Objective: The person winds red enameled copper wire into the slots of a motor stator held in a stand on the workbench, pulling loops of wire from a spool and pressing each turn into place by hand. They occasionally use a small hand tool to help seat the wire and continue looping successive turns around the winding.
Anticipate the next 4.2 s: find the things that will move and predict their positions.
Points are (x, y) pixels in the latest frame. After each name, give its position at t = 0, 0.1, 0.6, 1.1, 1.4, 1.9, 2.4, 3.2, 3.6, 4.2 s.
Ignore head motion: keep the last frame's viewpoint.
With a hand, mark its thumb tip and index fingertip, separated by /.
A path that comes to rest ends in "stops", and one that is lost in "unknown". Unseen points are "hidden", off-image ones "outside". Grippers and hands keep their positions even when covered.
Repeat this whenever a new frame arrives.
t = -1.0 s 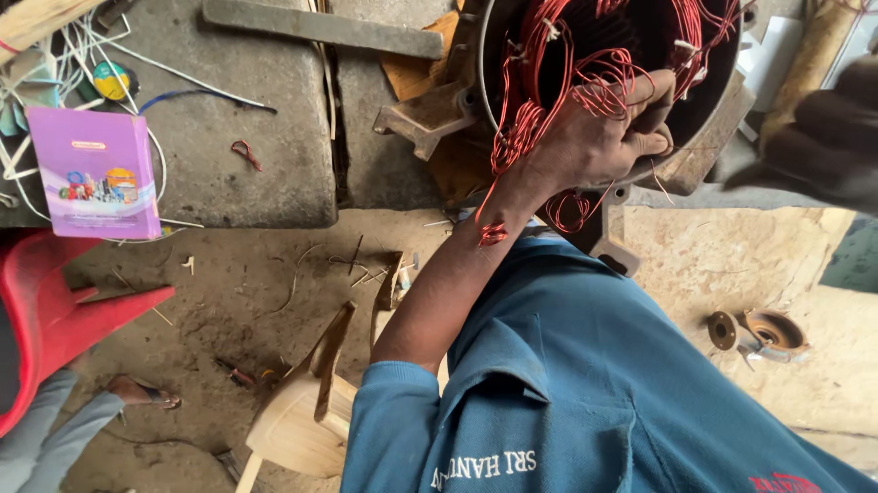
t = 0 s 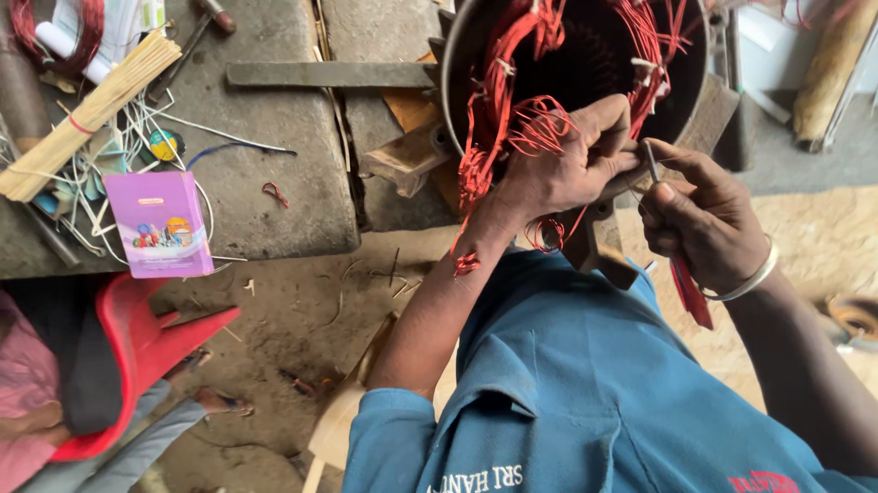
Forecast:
red-handled scissors: (676, 246) (681, 255) (731, 211) (804, 189) (760, 187) (713, 181) (712, 214) (699, 163) (705, 155) (736, 167)
red copper wire winding: (535, 116) (531, 122) (526, 124) (527, 116) (521, 113) (523, 103) (528, 101) (527, 84) (527, 86) (538, 79)
left hand: (638, 155)/(608, 144) (640, 158)/(606, 148) (637, 161)/(603, 148) (640, 156)/(601, 143) (632, 156)/(599, 143) (631, 154)/(617, 121) (612, 136)/(611, 123) (631, 111)/(638, 83) (620, 119)/(606, 120) (638, 119)/(646, 92)
right hand: (667, 196)/(654, 152) (679, 201)/(668, 159) (669, 175)/(671, 165) (722, 201)/(731, 165) (669, 209)/(705, 160) (677, 140)/(676, 153) (657, 185)/(665, 155) (641, 150)/(651, 141) (640, 129)/(654, 123) (625, 178)/(653, 144)

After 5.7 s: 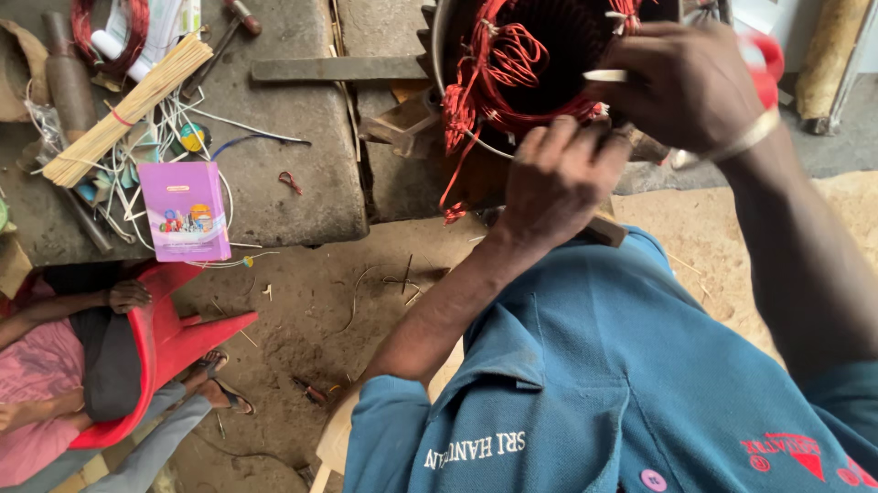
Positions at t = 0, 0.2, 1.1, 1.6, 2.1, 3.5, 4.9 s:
red-handled scissors: (697, 74) (679, 52) (689, 107) (681, 107) (662, 119) hidden hidden
red copper wire winding: (519, 68) (509, 65) (503, 55) (503, 69) (503, 71) (511, 71) (508, 78)
left hand: (621, 140)/(607, 137) (632, 130)/(615, 132) (593, 57)/(580, 63) (573, 111)/(574, 93) (569, 108)/(567, 111) (599, 136)/(599, 126) (622, 182)/(616, 144)
right hand: (591, 91)/(609, 82) (585, 82)/(593, 65) (607, 108)/(608, 93) (590, 127)/(592, 96) (581, 130)/(593, 96) (614, 110)/(621, 106) (597, 110)/(611, 103)

